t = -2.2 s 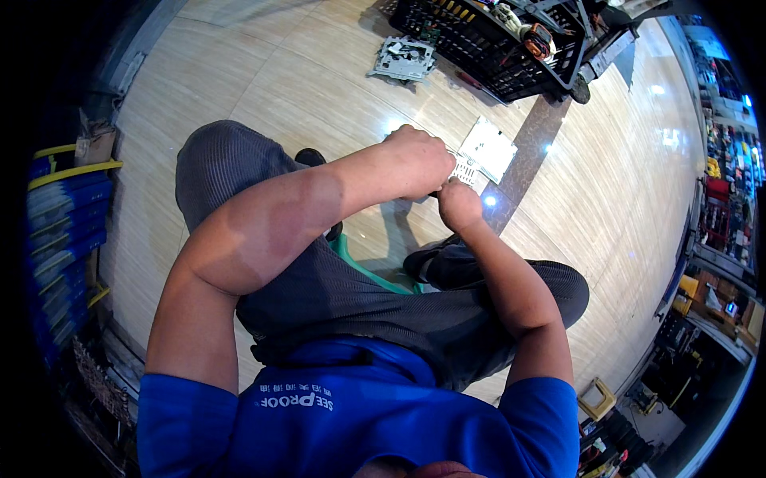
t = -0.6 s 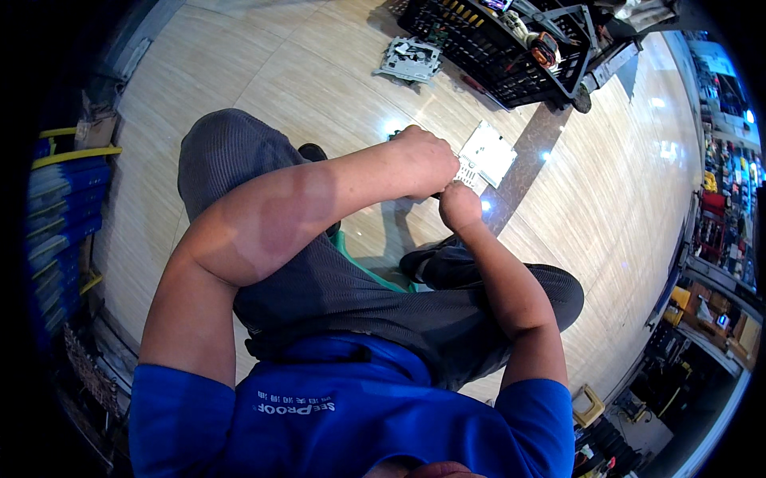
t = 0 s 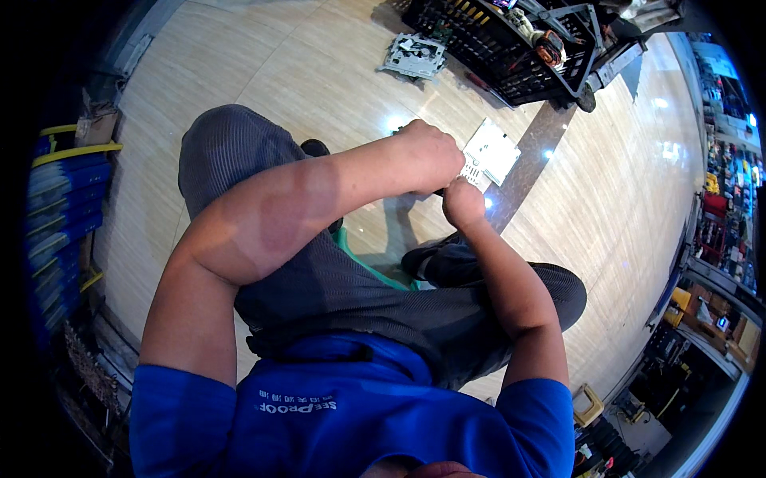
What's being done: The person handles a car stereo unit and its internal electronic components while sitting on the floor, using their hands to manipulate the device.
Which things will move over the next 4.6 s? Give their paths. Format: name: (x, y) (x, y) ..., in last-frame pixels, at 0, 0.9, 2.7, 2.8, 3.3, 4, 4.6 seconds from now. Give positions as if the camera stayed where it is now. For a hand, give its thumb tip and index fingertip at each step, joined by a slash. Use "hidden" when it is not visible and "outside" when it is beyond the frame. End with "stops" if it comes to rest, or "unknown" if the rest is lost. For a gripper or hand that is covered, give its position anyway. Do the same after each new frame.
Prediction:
right hand: (450, 188)/(451, 189) (466, 202)/(470, 200) (457, 197)/(459, 199) (457, 196)/(459, 198) (463, 195)/(463, 196) (462, 198)/(461, 192) (461, 194)/(459, 189)

